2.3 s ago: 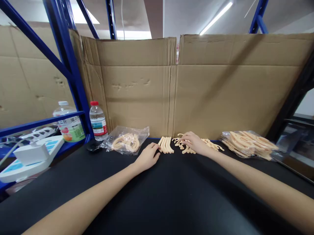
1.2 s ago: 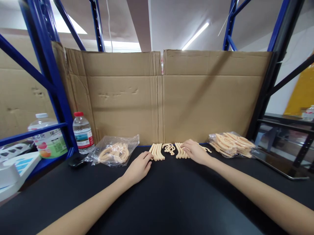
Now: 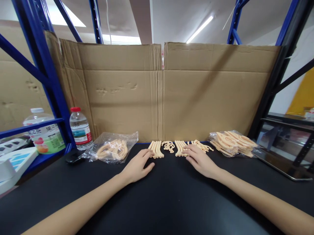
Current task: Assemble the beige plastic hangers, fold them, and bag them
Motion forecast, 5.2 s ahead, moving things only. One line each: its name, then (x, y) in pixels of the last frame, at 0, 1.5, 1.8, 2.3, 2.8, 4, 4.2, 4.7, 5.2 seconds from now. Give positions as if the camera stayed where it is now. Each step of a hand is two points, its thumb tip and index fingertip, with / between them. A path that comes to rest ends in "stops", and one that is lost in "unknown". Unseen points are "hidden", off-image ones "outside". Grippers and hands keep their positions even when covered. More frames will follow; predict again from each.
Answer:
beige plastic hanger arm: (150, 146) (150, 146) (150, 146) (150, 146) (150, 146) (150, 146) (149, 149) (149, 150) (144, 156)
beige plastic hanger hook: hidden hidden hidden hidden hidden hidden hidden (178, 144) (187, 161)
left hand: (153, 163)/(156, 157) (149, 161)/(153, 152) (149, 161)/(153, 153) (149, 162)/(152, 153) (149, 161)/(152, 153) (148, 162)/(153, 153) (148, 161)/(152, 158) (149, 158)/(147, 158) (135, 162)/(141, 157)
right hand: (188, 157)/(182, 154) (185, 168)/(180, 169) (184, 167)/(179, 169) (185, 168)/(179, 169) (185, 167)/(179, 169) (166, 150)/(164, 148) (166, 149)/(165, 150) (179, 141)/(177, 144) (185, 160)/(183, 161)

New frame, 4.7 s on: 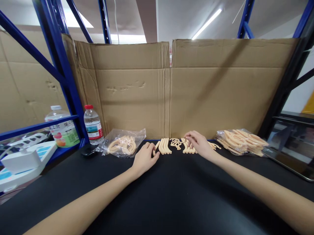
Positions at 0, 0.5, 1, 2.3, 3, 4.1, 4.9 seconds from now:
beige plastic hanger arm: (156, 146) (152, 151) (170, 155) (176, 170) (180, 150) (169, 167) (161, 161)
beige plastic hanger hook: (185, 140) (196, 155) (198, 151) (190, 156) (201, 149) (191, 155) (181, 150)
left hand: (158, 152)/(156, 153) (144, 156)/(150, 151) (168, 161)/(171, 160) (187, 174)/(183, 174) (184, 171)/(182, 161) (190, 173)/(184, 171) (183, 165)/(181, 162)
right hand: (187, 137)/(185, 140) (194, 155)/(191, 156) (196, 155)/(196, 150) (189, 168)/(190, 172) (194, 157)/(194, 157) (186, 169)/(186, 170) (189, 150)/(186, 149)

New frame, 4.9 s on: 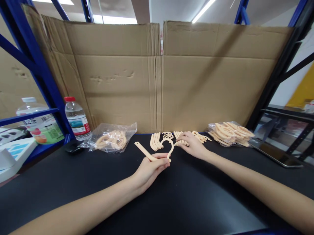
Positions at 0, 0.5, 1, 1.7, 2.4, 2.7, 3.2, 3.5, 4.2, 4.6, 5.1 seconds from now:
beige plastic hanger arm: (150, 156) (147, 156) (152, 157) (155, 159) (155, 159) (155, 160) (153, 158) (155, 157) (154, 157) (160, 162) (160, 159)
beige plastic hanger hook: (170, 144) (167, 144) (171, 148) (168, 157) (169, 157) (168, 159) (169, 152) (167, 150) (173, 143) (173, 151) (173, 149)
beige plastic hanger arm: (182, 142) (181, 133) (177, 146) (184, 151) (185, 151) (184, 152) (182, 150) (181, 147) (187, 155) (186, 161) (187, 158)
left hand: (171, 160)/(170, 156) (169, 160)/(168, 158) (175, 164)/(171, 161) (176, 170)/(174, 165) (176, 172)/(174, 167) (177, 173)/(175, 168) (177, 165)/(172, 165) (178, 163)/(173, 164) (153, 155)/(149, 154) (152, 160)/(154, 163) (150, 159)/(153, 159)
right hand: (179, 143)/(177, 143) (183, 130)/(181, 131) (186, 145)/(184, 149) (177, 164)/(175, 162) (177, 166)/(175, 163) (176, 168)/(175, 166) (175, 167)/(177, 165) (175, 164)/(175, 161) (191, 158)/(194, 153) (193, 162)/(194, 161) (195, 159)/(195, 157)

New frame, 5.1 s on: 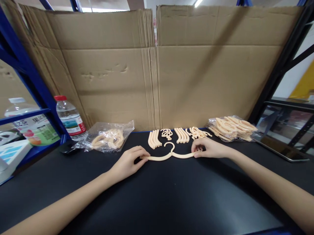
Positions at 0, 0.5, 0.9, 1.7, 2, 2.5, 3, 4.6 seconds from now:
left hand: (147, 158)/(150, 158) (143, 158)/(148, 155) (143, 157)/(146, 158) (143, 157)/(146, 157) (143, 158)/(146, 157) (143, 157)/(146, 157) (143, 157)/(146, 156) (148, 140)/(146, 139)
right hand: (194, 156)/(194, 155) (198, 156)/(198, 155) (197, 155)/(199, 155) (197, 155)/(198, 153) (198, 155)/(198, 153) (200, 154)/(199, 153) (201, 154)/(199, 153) (175, 135)/(175, 136)

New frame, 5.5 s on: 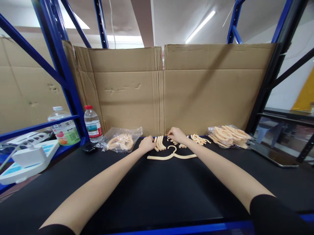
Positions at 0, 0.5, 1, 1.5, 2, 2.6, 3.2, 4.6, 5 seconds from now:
beige plastic hanger arm: (155, 142) (154, 142) (156, 137) (160, 152) (161, 157) (162, 156) (161, 152) (159, 152) (158, 153)
beige plastic hanger hook: hidden (185, 129) (177, 135) (180, 146) (176, 147) (178, 146) (174, 146) (171, 146) (171, 148)
beige plastic hanger arm: hidden hidden hidden hidden hidden hidden hidden (185, 132) (175, 140)
right hand: (167, 135)/(167, 133) (181, 128)/(180, 130) (179, 142)/(182, 141) (177, 151)/(177, 152) (176, 156)/(176, 158) (175, 155)/(180, 157) (173, 156)/(176, 160) (191, 131)/(189, 131) (183, 145)/(180, 143)

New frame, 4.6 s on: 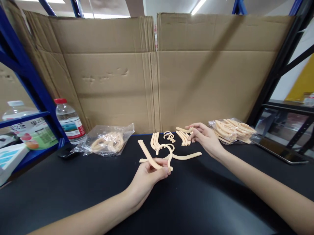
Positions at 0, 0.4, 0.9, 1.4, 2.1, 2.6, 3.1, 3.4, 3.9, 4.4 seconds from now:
beige plastic hanger arm: (152, 161) (152, 162) (151, 164) (152, 166) (151, 166) (151, 160) (147, 154) (156, 161) (158, 167) (157, 164)
beige plastic hanger hook: (168, 150) (168, 152) (164, 160) (162, 164) (164, 161) (163, 153) (168, 144) (176, 146) (171, 151) (171, 150)
beige plastic hanger arm: (184, 130) (174, 141) (181, 149) (179, 156) (176, 158) (178, 151) (184, 162) (188, 163) stops
left hand: (172, 168)/(169, 165) (172, 171)/(168, 168) (173, 174)/(168, 170) (174, 178)/(170, 175) (173, 177)/(167, 174) (172, 169)/(166, 168) (157, 157)/(154, 155) (153, 162)/(153, 158) (150, 166)/(150, 165) (150, 165)/(152, 162)
right hand: (192, 128)/(189, 128) (183, 148)/(180, 145) (176, 164)/(176, 157) (174, 170)/(171, 163) (172, 173)/(172, 170) (171, 167)/(173, 162) (194, 161)/(195, 159) (199, 161)/(201, 159) (197, 163)/(200, 161) (196, 159)/(194, 157)

